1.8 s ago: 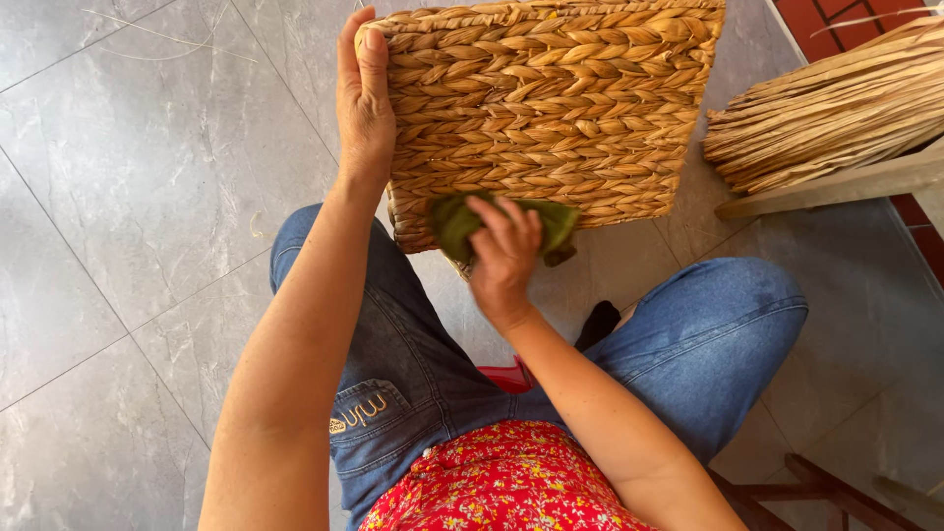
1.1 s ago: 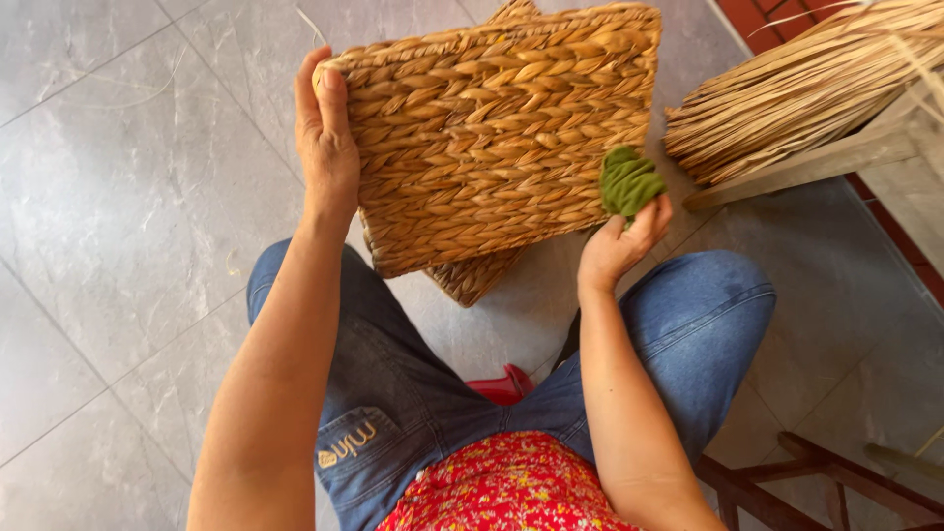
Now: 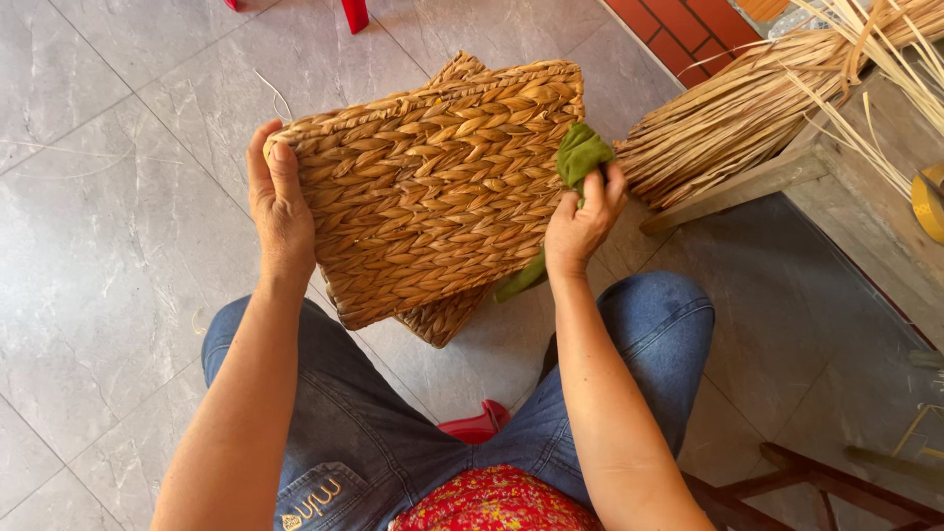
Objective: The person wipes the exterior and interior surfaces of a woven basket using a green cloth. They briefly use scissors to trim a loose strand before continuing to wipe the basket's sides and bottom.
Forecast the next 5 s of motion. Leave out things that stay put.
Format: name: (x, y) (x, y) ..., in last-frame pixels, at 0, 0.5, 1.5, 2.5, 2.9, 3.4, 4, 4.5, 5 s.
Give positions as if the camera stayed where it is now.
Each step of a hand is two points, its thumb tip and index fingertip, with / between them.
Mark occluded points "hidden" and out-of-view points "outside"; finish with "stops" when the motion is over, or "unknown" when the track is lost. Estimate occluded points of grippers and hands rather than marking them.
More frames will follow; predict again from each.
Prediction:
woven rectangular basket: (435, 189) (451, 201) (465, 195) (466, 201) (478, 208) (456, 194) stops
green cloth: (581, 156) (559, 129) (518, 104) (439, 162) (397, 199) (412, 270) (464, 262) (467, 281) (400, 316)
left hand: (278, 150)/(282, 124) (297, 163)/(288, 140) (292, 157)/(288, 127) (298, 168)/(299, 135) (306, 176)/(312, 146) (294, 174)/(286, 141) stops
right hand: (574, 192)/(581, 156) (565, 162)/(559, 133) (540, 142)/(523, 120) (456, 183)/(436, 167) (426, 215)/(410, 205) (393, 280)/(378, 274) (465, 275)/(446, 260) (473, 281)/(464, 275) (394, 333)/(386, 342)

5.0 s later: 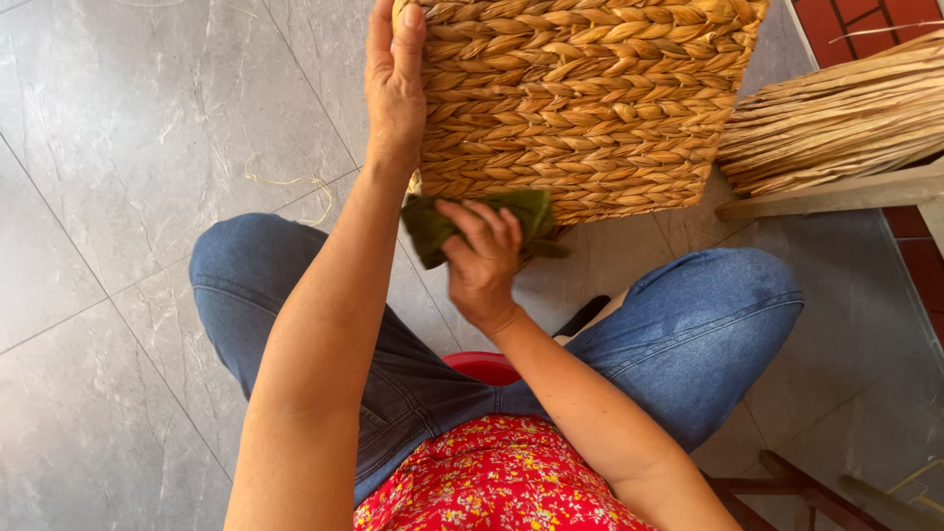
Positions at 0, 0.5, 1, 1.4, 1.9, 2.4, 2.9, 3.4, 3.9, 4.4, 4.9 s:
green cloth: (475, 223) (660, 181) (514, 188) (668, 129) (543, 115) (580, 82) (547, 102) (596, 71) (654, 36) (735, 130) (538, 169)
left hand: (409, 22)/outside (411, 20)/outside (407, 15)/outside (409, 13)/outside (407, 14)/outside (401, 13)/outside (404, 14)/outside (404, 9)/outside (408, 9)/outside (401, 12)/outside (391, 13)/outside
right hand: (465, 238)/(454, 245) (652, 196)/(665, 170) (516, 195)/(507, 199) (654, 158)/(671, 121) (564, 128)/(554, 125) (559, 117)/(560, 102) (573, 120)/(566, 125) (585, 108)/(596, 102) (656, 72)/(663, 49) (734, 137)/(755, 117) (549, 196)/(543, 191)

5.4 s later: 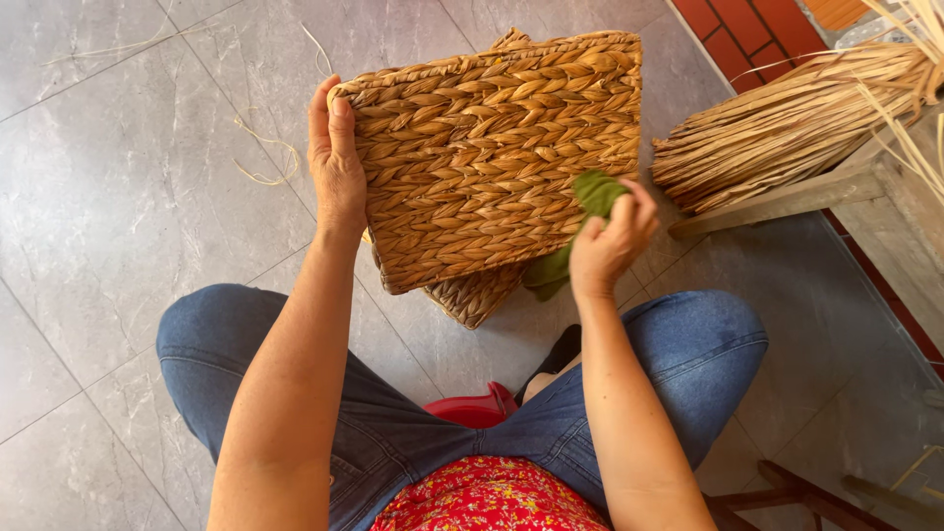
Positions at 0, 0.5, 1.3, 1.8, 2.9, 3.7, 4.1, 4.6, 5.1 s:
woven rectangular basket: (493, 156) (501, 158) (511, 169) (514, 189) (505, 175) (497, 178) (508, 182) stops
green cloth: (590, 207) (646, 210) (624, 243) (602, 266) (661, 213) (526, 230) (525, 272) (547, 249) (400, 271)
left hand: (336, 103)/(338, 76) (323, 102)/(344, 80) (333, 88)/(381, 101) (347, 130)/(338, 97) (355, 161)/(330, 85) (346, 150)/(330, 108) (357, 164)/(339, 122) stops
right hand: (604, 220)/(607, 200) (648, 213)/(660, 187) (654, 207)/(655, 176) (657, 202)/(658, 185) (672, 213)/(686, 179) (516, 238)/(494, 222) (435, 259)/(421, 247) (541, 228)/(541, 207) (408, 273)/(403, 244)

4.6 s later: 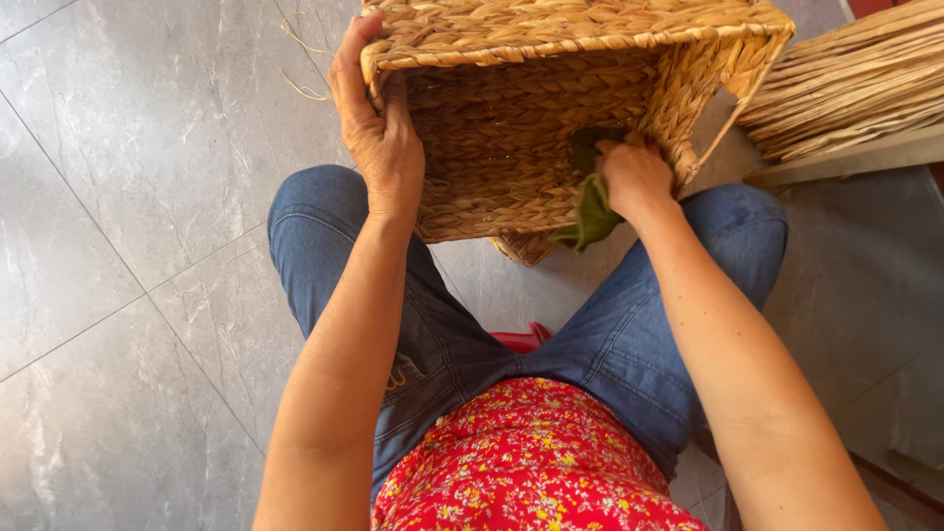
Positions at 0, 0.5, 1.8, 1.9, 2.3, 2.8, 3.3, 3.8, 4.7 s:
woven rectangular basket: (558, 111) (556, 105) (563, 86) (561, 80) (570, 94) (561, 103) (573, 107) (565, 115) (568, 120)
green cloth: (593, 192) (433, 207) (551, 213) (602, 192) (471, 203) (588, 196) (445, 222) (582, 199) (578, 172)
left hand: (395, 71)/(375, 27) (387, 70)/(372, 27) (410, 66)/(382, 11) (409, 67)/(381, 12) (403, 81)/(378, 26) (408, 88)/(387, 29) (408, 93)/(393, 43) (406, 89)/(391, 45) (411, 79)/(392, 39)
right hand: (589, 167)/(591, 143) (442, 209)/(438, 177) (569, 175)/(552, 151) (603, 164)/(592, 137) (481, 206)/(466, 187) (604, 177)/(592, 152) (463, 226)/(447, 200) (597, 189)/(583, 159) (581, 186)/(586, 153)

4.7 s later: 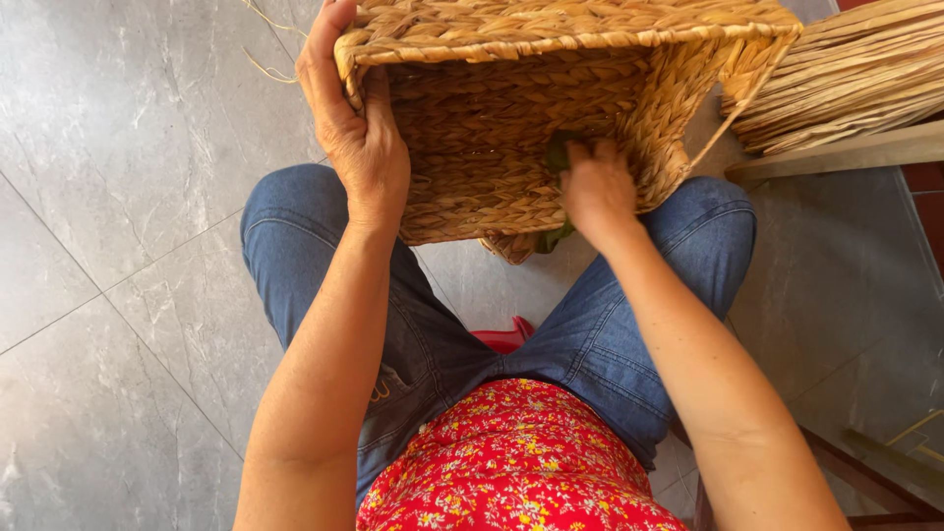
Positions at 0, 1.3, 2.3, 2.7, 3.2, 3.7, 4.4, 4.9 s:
woven rectangular basket: (546, 111) (544, 112) (546, 110) (544, 98) (569, 85) (567, 93) stops
green cloth: (559, 162) (473, 219) (548, 215) (590, 194) (564, 193) (472, 231) (455, 244) (509, 187)
left hand: (373, 65)/(348, 20) (371, 66)/(347, 24) (374, 68)/(345, 23) (409, 140)/(352, 76) (398, 50)/outside outside (426, 116)/(388, 25) (403, 131)/(381, 53)
right hand: (562, 177)/(567, 142) (488, 193)/(482, 163) (573, 191)/(566, 158) (592, 173)/(603, 141) (564, 229)/(563, 162) (483, 225)/(498, 178) (451, 229)/(456, 184) (505, 191)/(495, 154)

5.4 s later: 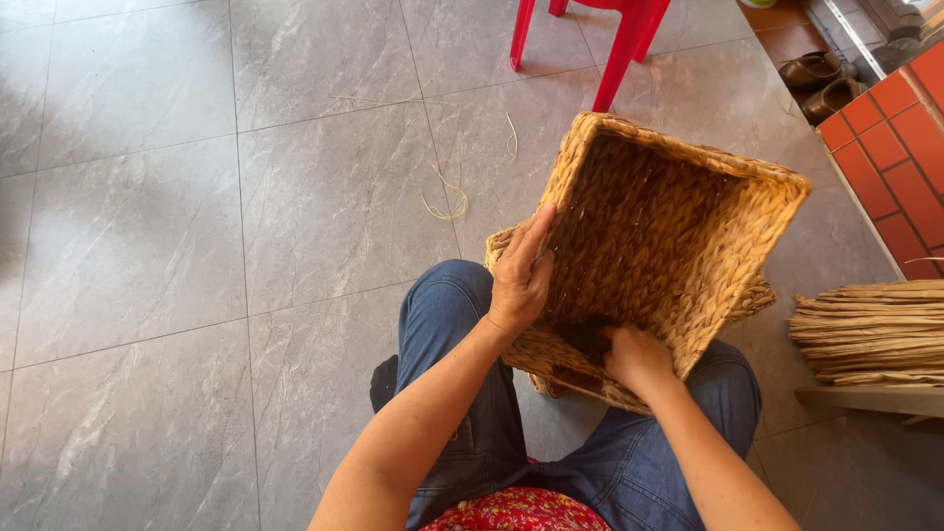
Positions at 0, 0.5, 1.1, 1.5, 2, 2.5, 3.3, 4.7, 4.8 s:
green cloth: (590, 336) (531, 343) (522, 352) (591, 353) (527, 344) (554, 347) (529, 344) (535, 346) (526, 353)
right hand: (602, 355)/(594, 331) (536, 346)/(535, 323) (538, 342)/(543, 328) (609, 377)/(604, 350) (537, 348)/(535, 324) (559, 352)/(566, 342) (545, 343)/(549, 338) (552, 356)/(555, 345) (535, 355)/(535, 335)

